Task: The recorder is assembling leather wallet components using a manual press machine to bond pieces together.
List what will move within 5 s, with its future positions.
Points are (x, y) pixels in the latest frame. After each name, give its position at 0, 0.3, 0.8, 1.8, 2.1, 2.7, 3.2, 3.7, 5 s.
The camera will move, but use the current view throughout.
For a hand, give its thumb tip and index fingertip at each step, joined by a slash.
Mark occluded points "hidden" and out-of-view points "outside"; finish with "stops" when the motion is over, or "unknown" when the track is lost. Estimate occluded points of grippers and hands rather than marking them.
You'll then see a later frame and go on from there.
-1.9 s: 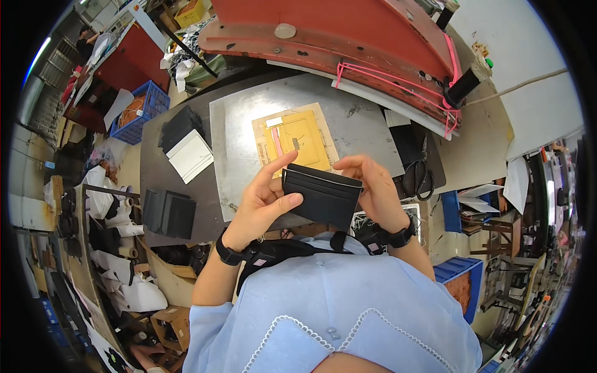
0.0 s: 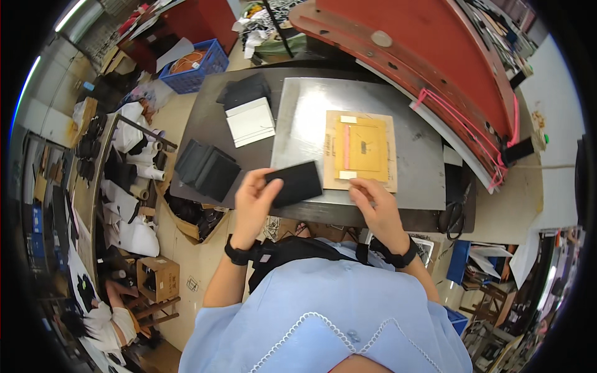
black leather card holder: (295, 184) (220, 170) (228, 177) stops
black and white leather card holder: (251, 125) (251, 125) (254, 123) (363, 150) stops
left hand: (277, 182)/(273, 172) (214, 168)/(205, 155) (246, 138)/(242, 115) (329, 156)/(328, 149) (340, 160)/(341, 147) (344, 162)/(346, 140) (343, 161)/(348, 142) (344, 167)/(351, 143) (345, 166)/(350, 145)
right hand: (356, 192)/(355, 185) (381, 183)/(376, 178) (378, 188)/(374, 182) (380, 158)/(380, 154) (378, 155)/(378, 151) (378, 155)/(379, 152) (377, 154)/(380, 152) (377, 154)/(379, 150) (376, 160)/(383, 148)

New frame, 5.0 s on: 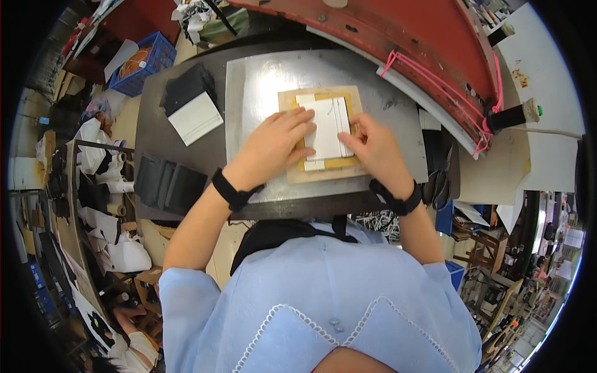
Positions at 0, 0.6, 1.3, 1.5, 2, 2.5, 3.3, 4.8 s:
red press swing arm with handles: (410, 17) (410, 17) (410, 17) (410, 17) (409, 2) (402, 39) (332, 41) (403, 38)
left hand: (310, 153)/(312, 127) (310, 154)/(312, 126) (309, 149)/(312, 125) (306, 151)/(310, 128) (284, 166)/(279, 139) (399, 259)/(428, 217) (151, 248)/(170, 156) (372, 224)/(391, 183)
right hand: (344, 139)/(351, 124) (337, 148)/(325, 121) (338, 171)/(331, 151) (426, 139)/(440, 113) (501, 103)/(510, 97) (468, 193)/(493, 154) (517, 152)/(500, 131) (508, 217)/(478, 144)

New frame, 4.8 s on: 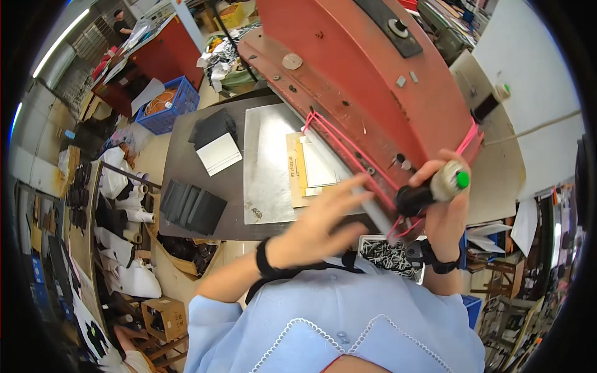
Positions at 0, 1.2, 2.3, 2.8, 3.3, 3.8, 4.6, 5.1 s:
black and white leather card holder: (319, 165) (324, 160) (327, 223) (349, 214) (364, 233) (364, 202) (347, 216) (314, 207)
red press swing arm with handles: (373, 79) (382, 52) stops
thin leather trim strip: hidden hidden hidden (373, 203) (387, 184) (399, 166) hidden hidden
left hand: (360, 234)/(370, 194) (314, 167)/(306, 161) (320, 206)/(324, 208) (340, 202)/(341, 200) (351, 198)/(353, 201) (359, 222)/(362, 202) (334, 223)/(339, 211) (294, 202)/(299, 190)
right hand: (472, 198)/(439, 149) (340, 187)/(340, 173) (341, 210)/(334, 195) (379, 238)/(373, 222) (379, 217)/(377, 209) (421, 198)/(417, 188) (380, 209)/(373, 200) (344, 202)/(342, 199)

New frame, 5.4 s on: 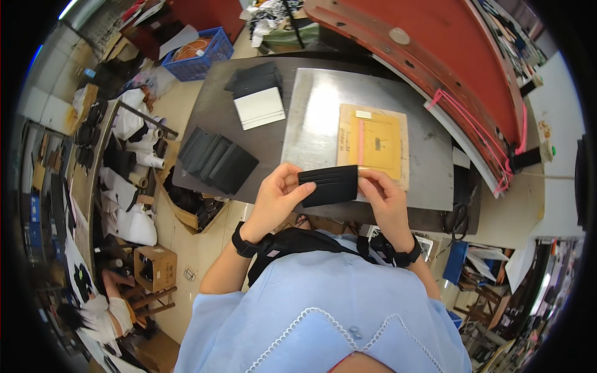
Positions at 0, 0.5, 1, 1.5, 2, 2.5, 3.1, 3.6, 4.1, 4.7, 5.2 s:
black and white leather card holder: (328, 186) (232, 162) (240, 165) stops
black and white leather card holder: (259, 108) (259, 108) (266, 106) (337, 163) (383, 144) (380, 144) stops
left hand: (312, 185)/(307, 175) (239, 158)/(227, 141) (258, 106)/(256, 95) (320, 162)/(310, 155) (346, 151)/(344, 139) (356, 156)/(359, 140) (356, 161)/(360, 137) (357, 162)/(363, 139) (362, 164)/(370, 145) (358, 163)/(366, 144) (357, 160)/(365, 140)
right hand: (363, 184)/(362, 176) (371, 173)/(367, 166) (382, 187)/(377, 182) (379, 190)/(370, 182) (397, 149)/(394, 150) (392, 151)/(392, 153) (388, 150)/(391, 151) (388, 149)/(390, 150) (387, 152)/(391, 152) (378, 157)/(378, 134) (381, 171)/(378, 148)

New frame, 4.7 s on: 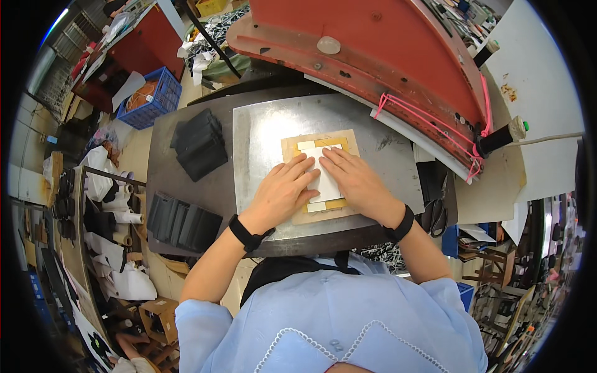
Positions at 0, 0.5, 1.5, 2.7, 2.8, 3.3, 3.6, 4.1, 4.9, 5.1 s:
red press swing arm with handles: (392, 45) (392, 45) (397, 41) (334, 114) (330, 114) (328, 124) (353, 108) (384, 69) (382, 40) (382, 40)
left hand: (313, 194)/(316, 173) (311, 192)/(314, 170) (305, 226)/(303, 197) (195, 278)/(255, 251) (196, 279)/(242, 252) (183, 296)/(247, 262) (245, 335)/(306, 257) (341, 228)/(342, 208) (319, 191)/(318, 178) (316, 186)/(311, 162)
right hand: (332, 183)/(326, 160) (337, 197)/(329, 175) (487, 128)/(496, 120) (517, 165)/(502, 135) (508, 167)/(493, 144) (512, 175)/(484, 146) (524, 151)/(500, 124) (470, 209)/(468, 172) (349, 167)/(345, 179) (334, 165)/(331, 172)

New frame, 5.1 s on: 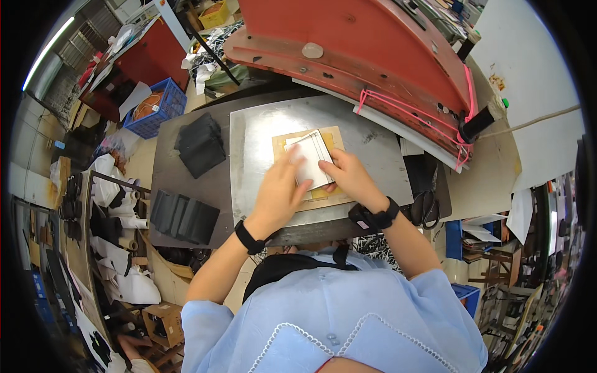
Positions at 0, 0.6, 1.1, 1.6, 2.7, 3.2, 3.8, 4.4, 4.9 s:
black and white leather card holder: (311, 159) (314, 199) (294, 179) (337, 231) (264, 219) (193, 216) (187, 216) stops
black and white leather card holder: (202, 156) (202, 156) (202, 156) (202, 156) (202, 156) (202, 156) (208, 160) (292, 186) (329, 169)
thin leather trim strip: hidden (324, 206) (366, 229) hidden hidden hidden hidden hidden hidden
left hand: (304, 178)/(297, 154) (305, 203)/(315, 172) (285, 174)/(271, 144) (312, 234)/(315, 239) (251, 217)/(246, 206) (215, 221)/(197, 199) (197, 164)/(184, 150) (265, 193)/(266, 189) (283, 188)/(282, 183)
right hand: (320, 158)/(319, 167) (343, 200)/(332, 191) (392, 239)/(384, 228) (402, 227)/(398, 220) (321, 206)/(313, 196) (312, 197)/(305, 192) (321, 205)/(313, 199) (318, 201)/(310, 196) (345, 162)/(340, 160)

